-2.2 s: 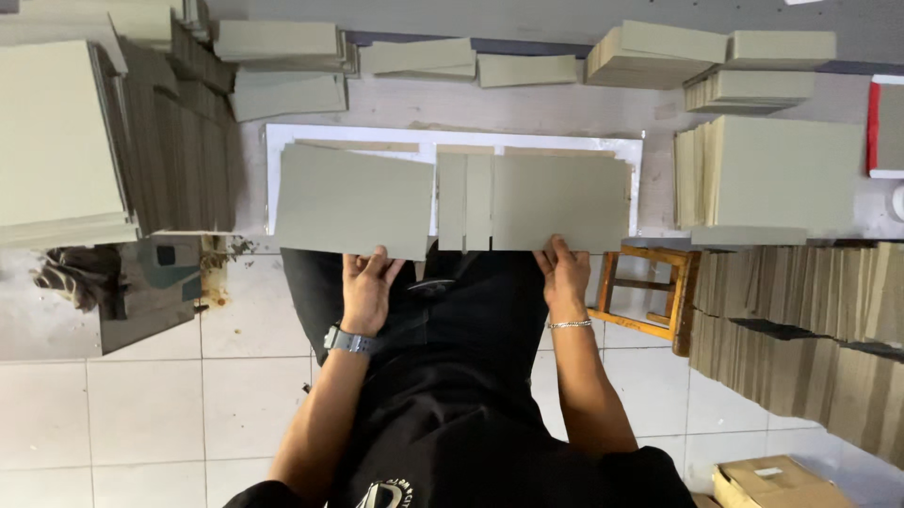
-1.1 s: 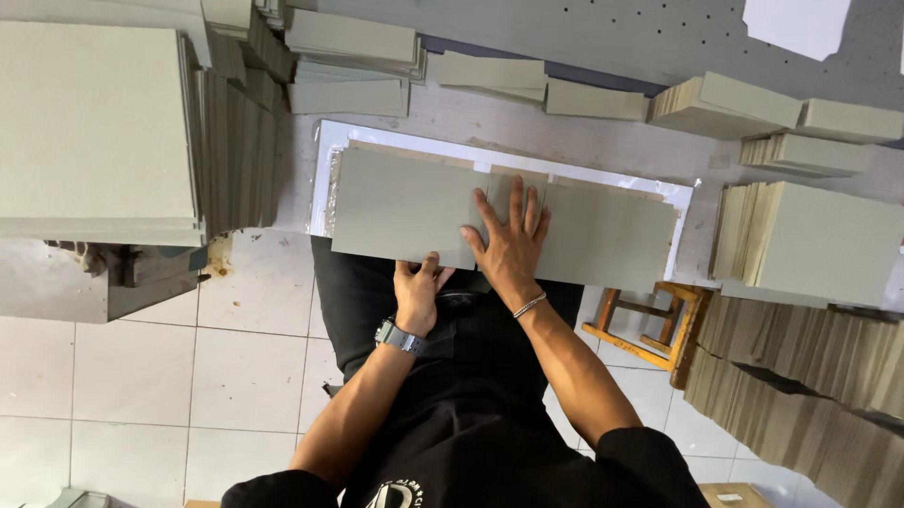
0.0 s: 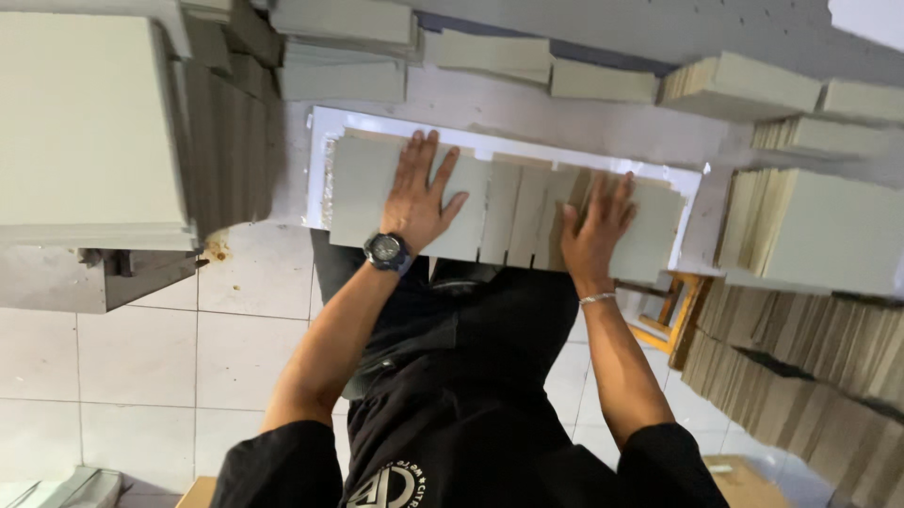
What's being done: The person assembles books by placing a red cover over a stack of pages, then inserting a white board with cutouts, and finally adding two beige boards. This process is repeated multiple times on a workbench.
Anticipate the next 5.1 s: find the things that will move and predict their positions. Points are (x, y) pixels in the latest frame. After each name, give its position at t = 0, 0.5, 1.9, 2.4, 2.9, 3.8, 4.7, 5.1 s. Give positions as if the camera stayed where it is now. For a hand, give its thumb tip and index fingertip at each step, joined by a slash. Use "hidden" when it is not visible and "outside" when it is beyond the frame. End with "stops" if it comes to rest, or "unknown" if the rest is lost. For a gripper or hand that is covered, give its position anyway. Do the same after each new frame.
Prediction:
red cover sheet with white back: hidden outside outside (615, 237) (529, 232) (496, 229) (500, 221) (511, 217)
left hand: (469, 191)/(459, 148) (462, 187)/(446, 147) (470, 64)/(413, 57) (376, 170)/(342, 157) (343, 160)/(315, 149) (333, 164)/(304, 154) (339, 162)/(306, 150) (401, 174)/(382, 137)
right hand: (569, 203)/(601, 171) outside unknown

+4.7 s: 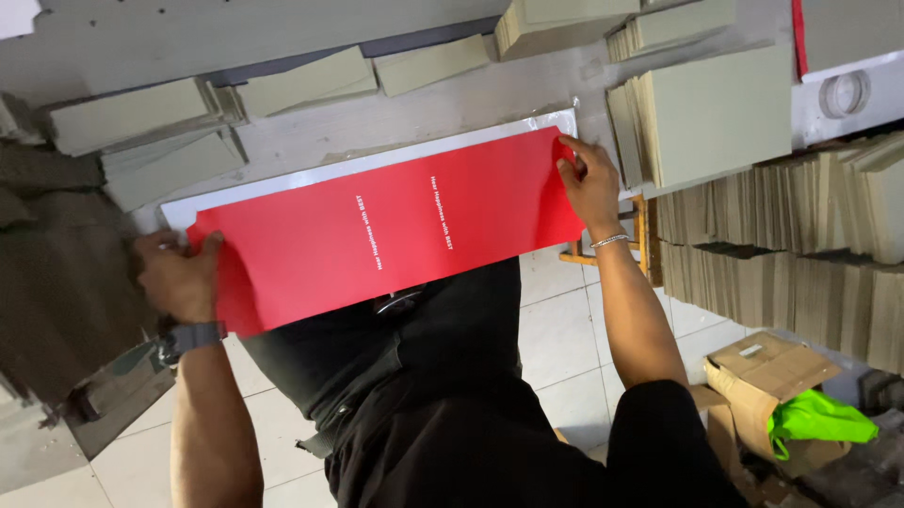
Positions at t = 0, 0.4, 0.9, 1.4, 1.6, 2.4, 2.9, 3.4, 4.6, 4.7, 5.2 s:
large grey-beige board: hidden hidden hidden hidden hidden hidden (252, 264) outside stops
large grey-beige board: hidden hidden hidden hidden hidden hidden (577, 157) outside stops
narrow grey spine strip: hidden hidden hidden hidden hidden hidden (398, 195) outside stops
narrow grey spine strip: hidden hidden hidden hidden hidden hidden (442, 182) outside stops
red cover sheet with white back: (397, 226) (396, 222) (393, 224) (393, 224) (393, 224) (395, 227) (422, 183) outside stops
narrow grey spine strip: hidden hidden hidden hidden hidden (308, 67) (308, 67) (308, 67) (314, 44) (310, 49) (387, 226)
narrow grey spine strip: hidden hidden hidden hidden hidden (430, 51) (430, 51) (430, 51) (433, 34) (434, 31) (425, 215)
left hand: (213, 237)/(173, 240) (264, 228)/(223, 202) (294, 227)/(262, 194) (296, 226)/(263, 193) (295, 227)/(261, 192) (304, 290)/(298, 256) (164, 254)/(129, 221) outside (311, 73)/(289, 38) (317, 89)/(287, 54) (417, 241)/(376, 233)
right hand: (563, 160)/(561, 135) (403, 195)/(426, 159) (371, 219)/(375, 180) (431, 191)/(456, 149) (354, 210)/(366, 162) (535, 234)/(533, 193) (657, 123)/(686, 91) unknown

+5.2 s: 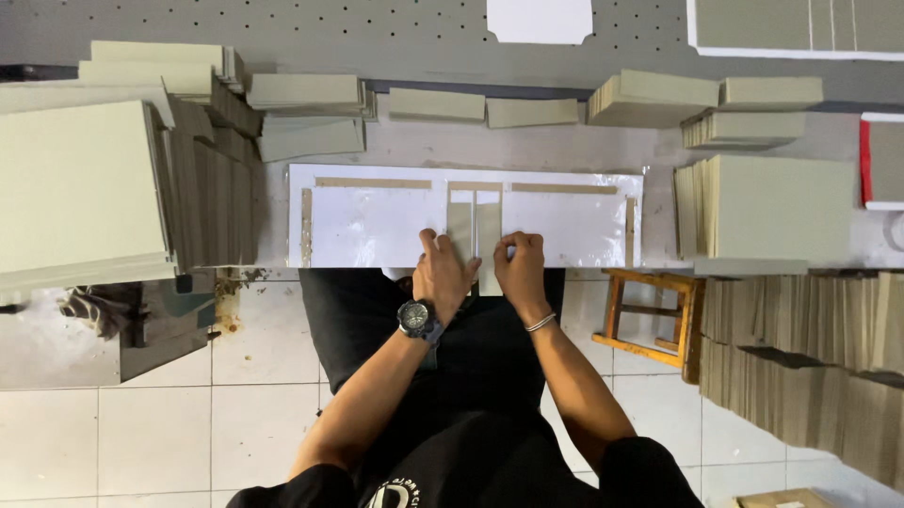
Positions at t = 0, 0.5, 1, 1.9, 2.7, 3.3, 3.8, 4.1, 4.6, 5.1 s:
large grey-beige board: (784, 207) (784, 207) (784, 207) (796, 210) (877, 374) (631, 275) (574, 246) (571, 234) stops
large grey-beige board: hidden hidden hidden hidden (759, 210) (519, 83) (366, 226) (378, 234) (388, 233) (386, 233)
left hand: (480, 263)/(447, 247) (464, 298)/(463, 232) (461, 288)/(464, 222) (682, 233)/(727, 201) (732, 268)/(768, 226) (480, 140)/(476, 139) (350, 270)/(348, 277) (362, 274)/(362, 281) (372, 273)/(377, 282) (371, 273)/(376, 280)
right hand: (500, 246)/(505, 243) (484, 250)/(488, 219) (482, 240)/(490, 206) (731, 259)/(786, 219) (806, 401)/(814, 403) (632, 321)/(634, 322) (579, 277)/(585, 287) (576, 264)/(581, 274) (519, 281)/(526, 278) (431, 241)/(438, 209)

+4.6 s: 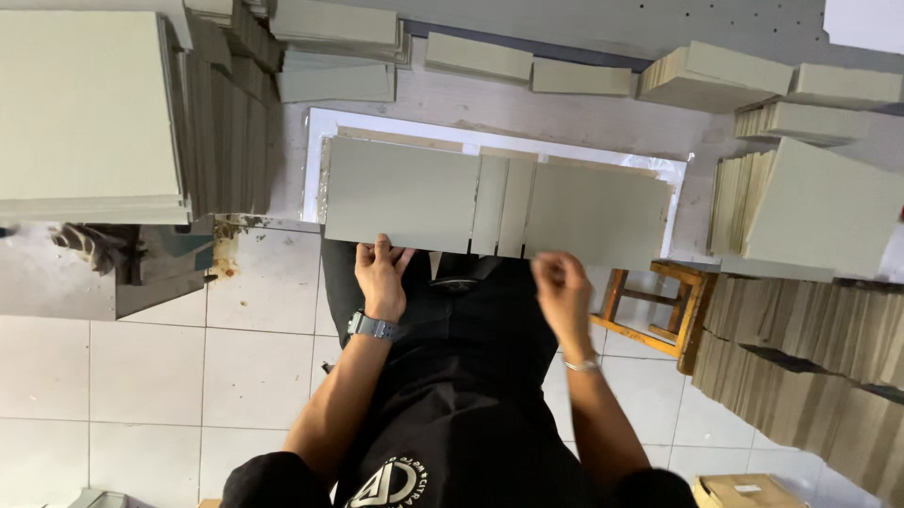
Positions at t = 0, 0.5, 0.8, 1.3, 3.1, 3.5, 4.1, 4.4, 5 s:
red cover sheet with white back: hidden hidden hidden hidden (693, 39) (546, 211) (501, 214) (492, 208) (498, 205)
left hand: (381, 235)/(385, 245) (380, 236)/(384, 243) (381, 236)/(386, 243) (433, 183)/(431, 173) (465, 100)/(450, 86) (347, 174)/(338, 159) (335, 173)/(336, 147) stops
right hand: (536, 260)/(542, 258) (448, 209)/(460, 174) (448, 212)/(462, 175) (519, 73)/(556, 23) unknown

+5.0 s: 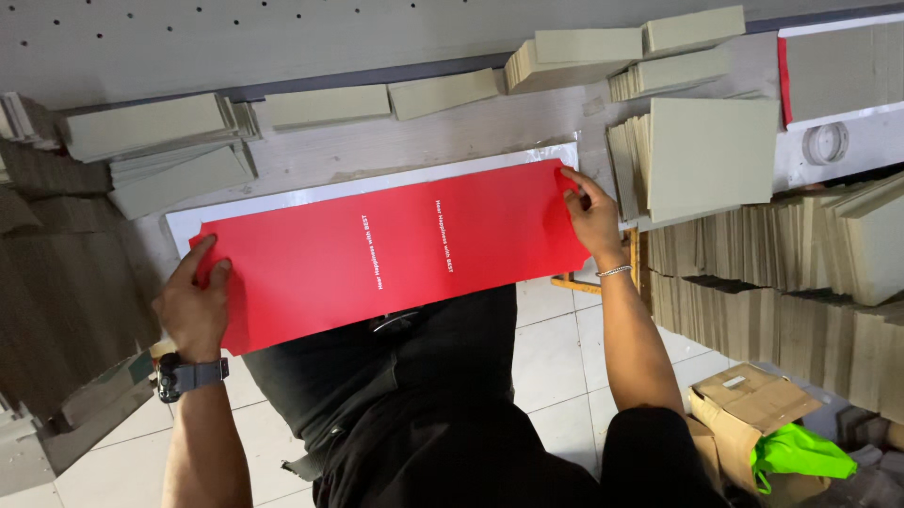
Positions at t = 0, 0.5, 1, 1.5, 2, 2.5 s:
left hand: (222, 262)/(212, 237) (228, 254)/(212, 238) (238, 249)/(213, 233) (233, 253)/(215, 235) (229, 253)/(211, 236) (250, 257)/(201, 243)
right hand: (571, 193)/(562, 169) (564, 191)/(560, 168) (307, 255)/(315, 206) (493, 202)/(518, 167) (364, 237)/(377, 194) (373, 250)/(393, 195)

